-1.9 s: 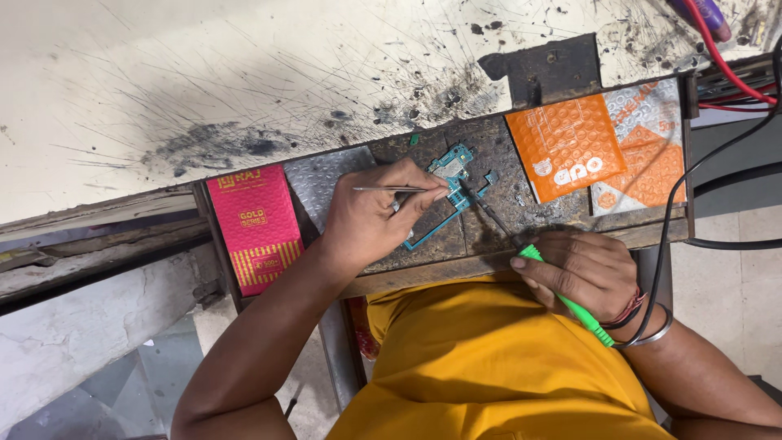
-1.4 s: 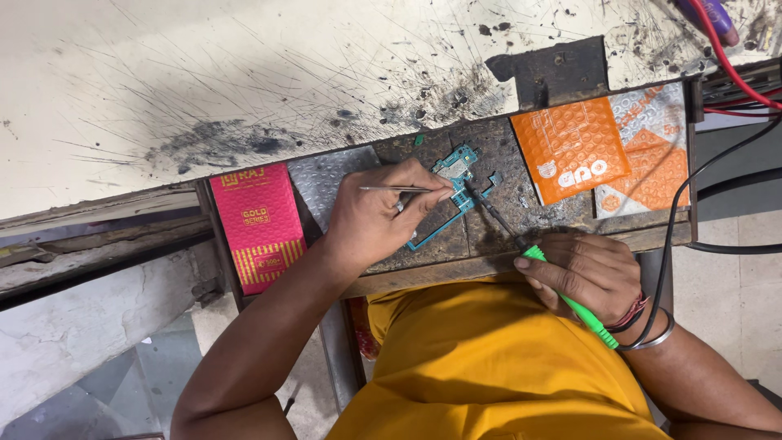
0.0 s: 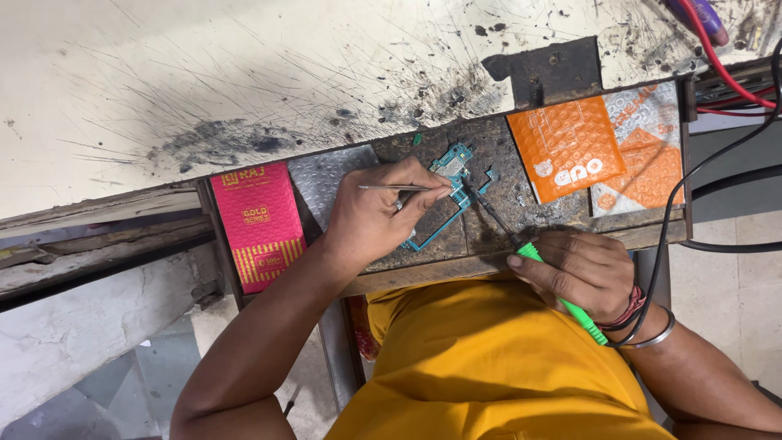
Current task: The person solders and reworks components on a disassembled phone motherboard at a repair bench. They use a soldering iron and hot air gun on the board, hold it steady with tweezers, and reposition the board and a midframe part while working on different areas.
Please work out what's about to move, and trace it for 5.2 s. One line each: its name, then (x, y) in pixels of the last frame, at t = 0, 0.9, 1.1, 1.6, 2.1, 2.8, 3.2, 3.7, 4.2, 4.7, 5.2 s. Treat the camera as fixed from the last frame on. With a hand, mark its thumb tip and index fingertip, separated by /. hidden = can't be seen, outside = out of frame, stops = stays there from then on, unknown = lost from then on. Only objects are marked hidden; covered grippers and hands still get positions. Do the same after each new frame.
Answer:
green-handled soldering iron: (534, 259) (550, 252) (554, 255) (558, 266) (559, 265) (564, 264) (564, 269) (548, 266) (546, 266) (544, 266) (551, 266)
metal tweezers: (404, 187) (397, 176) (391, 175) (402, 189) (403, 192) (407, 194) (407, 201) (409, 209) (412, 217) (409, 213) (415, 205)
left hand: (444, 193)/(437, 183) (440, 184)/(430, 179) (432, 182)/(419, 177) (435, 188)/(424, 184) (430, 190)/(424, 187) (435, 197)/(427, 189) (436, 201)/(428, 194) (437, 200)/(434, 199) (434, 205)/(436, 195) (437, 207)/(434, 200) (432, 198)/(437, 194)
right hand: (518, 266)/(514, 257) (535, 258)/(533, 252) (545, 260)/(543, 258) (550, 273)/(544, 268) (556, 272)/(555, 269) (561, 266)/(556, 263) (563, 272)/(558, 266) (544, 268)/(544, 251) (546, 261)/(540, 251) (543, 264)/(536, 254) (547, 264)/(536, 258)

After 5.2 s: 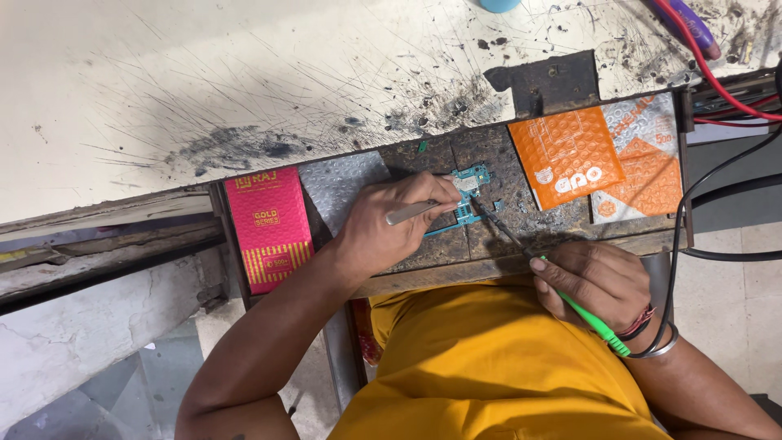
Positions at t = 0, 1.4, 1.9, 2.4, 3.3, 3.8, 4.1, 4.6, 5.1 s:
green-handled soldering iron: (547, 269) (534, 272) (531, 272) (544, 270) (547, 267) (546, 266) (546, 266) (542, 267) (537, 266)
right hand: (545, 267)/(533, 261) (525, 271)/(522, 267) (526, 275)/(519, 268) (532, 273)/(530, 266) (540, 267)/(531, 260) (539, 265)/(531, 258) (538, 265)/(531, 258) (530, 269)/(525, 261) (527, 269)/(522, 262)

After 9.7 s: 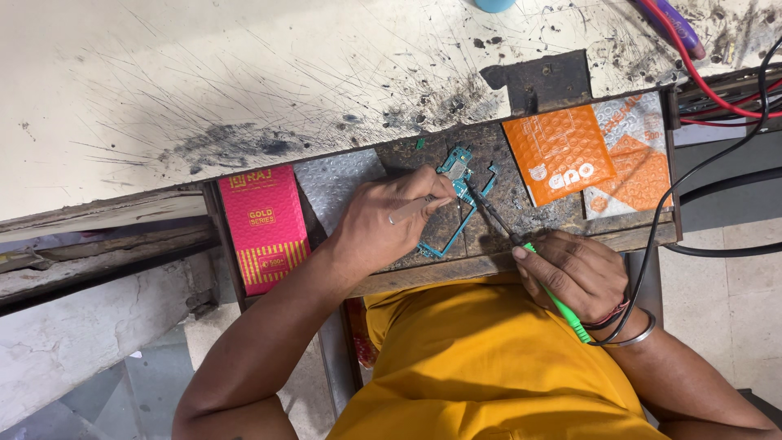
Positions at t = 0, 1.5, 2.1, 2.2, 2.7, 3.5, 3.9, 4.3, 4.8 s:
green-handled soldering iron: (533, 254) (542, 253) (542, 250) (542, 250) (546, 249) (539, 251) (538, 251) (542, 249) (557, 245)
metal tweezers: (418, 205) (418, 205) (414, 205) (413, 205) (418, 204) (415, 202) (414, 202) (411, 200) (400, 192)
right hand: (527, 256)/(518, 247) (535, 253)/(525, 247) (528, 253)/(523, 244) (526, 253)/(521, 244) (529, 251)/(526, 243) (530, 247)/(522, 243) (528, 248)/(521, 244) (532, 252)/(526, 244) (550, 242)/(551, 228)

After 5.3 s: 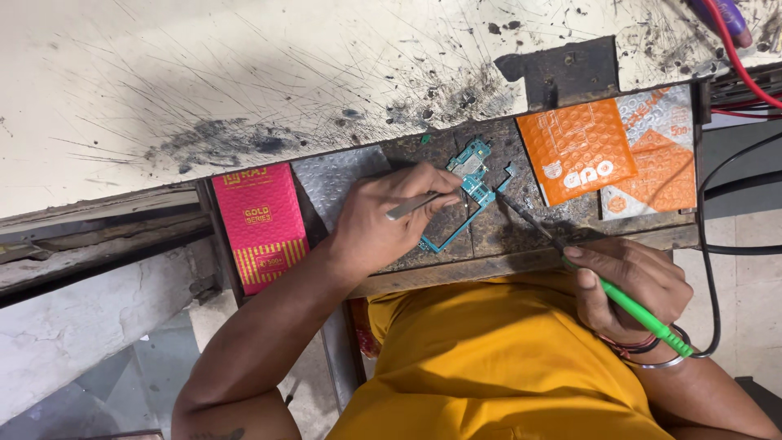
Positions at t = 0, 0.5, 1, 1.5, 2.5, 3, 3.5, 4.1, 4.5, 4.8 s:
green-handled soldering iron: (583, 266) (593, 277) (605, 288) (587, 283) (585, 280) (582, 290) (611, 289) (621, 315) (582, 300) (590, 321)
metal tweezers: (419, 202) (404, 190) (398, 192) (422, 234) (422, 247) (435, 249) (456, 226) (454, 235) (448, 227) (453, 238)
teal phone motherboard: (472, 182) (477, 192) (482, 201) (477, 199) (487, 200) (494, 202) (507, 201) (514, 223) (509, 213) (519, 229)
left hand: (452, 193)/(438, 192) (431, 182)/(415, 183) (437, 212)/(423, 199) (463, 232)/(453, 227) (461, 232)/(475, 231) (462, 236)/(482, 232) (478, 218)/(493, 227) (481, 233)/(499, 240) (476, 227)/(488, 229) (478, 237)/(495, 246)
right hand: (581, 258)/(577, 248) (590, 259)/(594, 264) (595, 270)/(597, 275) (589, 277)/(586, 269) (583, 274)/(576, 265) (579, 282)/(574, 274) (606, 263)/(611, 259) (625, 289)/(622, 289) (579, 286)/(587, 283) (576, 308)/(598, 315)

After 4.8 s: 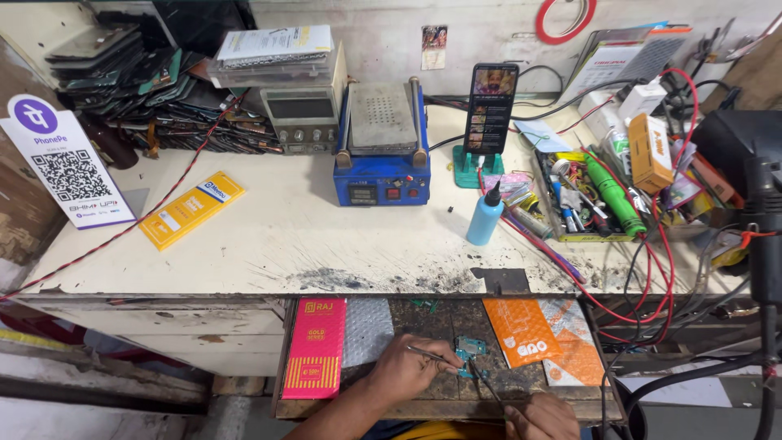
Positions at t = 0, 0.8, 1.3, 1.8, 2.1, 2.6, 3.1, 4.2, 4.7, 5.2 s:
green-handled soldering iron: (508, 414) (511, 425) outside (508, 430) (506, 427) (513, 432) outside outside outside (504, 439)
metal tweezers: (430, 354) (431, 359) (433, 370) (431, 363) (431, 363) (431, 365) (422, 382) (411, 389) stops
teal phone motherboard: (467, 353) (470, 356) (471, 367) (466, 358) (466, 359) (468, 360) (466, 371) (458, 368) stops
left hand: (444, 357)/(454, 362) (446, 365)/(457, 368) (443, 372)/(458, 375) (442, 363)/(455, 369) (446, 368)/(454, 370) (444, 360)/(456, 373) (433, 380)/(454, 383) stops
right hand: (501, 407)/(511, 407) (501, 413)/(511, 419) (509, 436)/(513, 435) (501, 424)/(508, 425) (502, 423)/(509, 424) (504, 426)/(509, 423) outside outside outside (489, 439)/(499, 434)

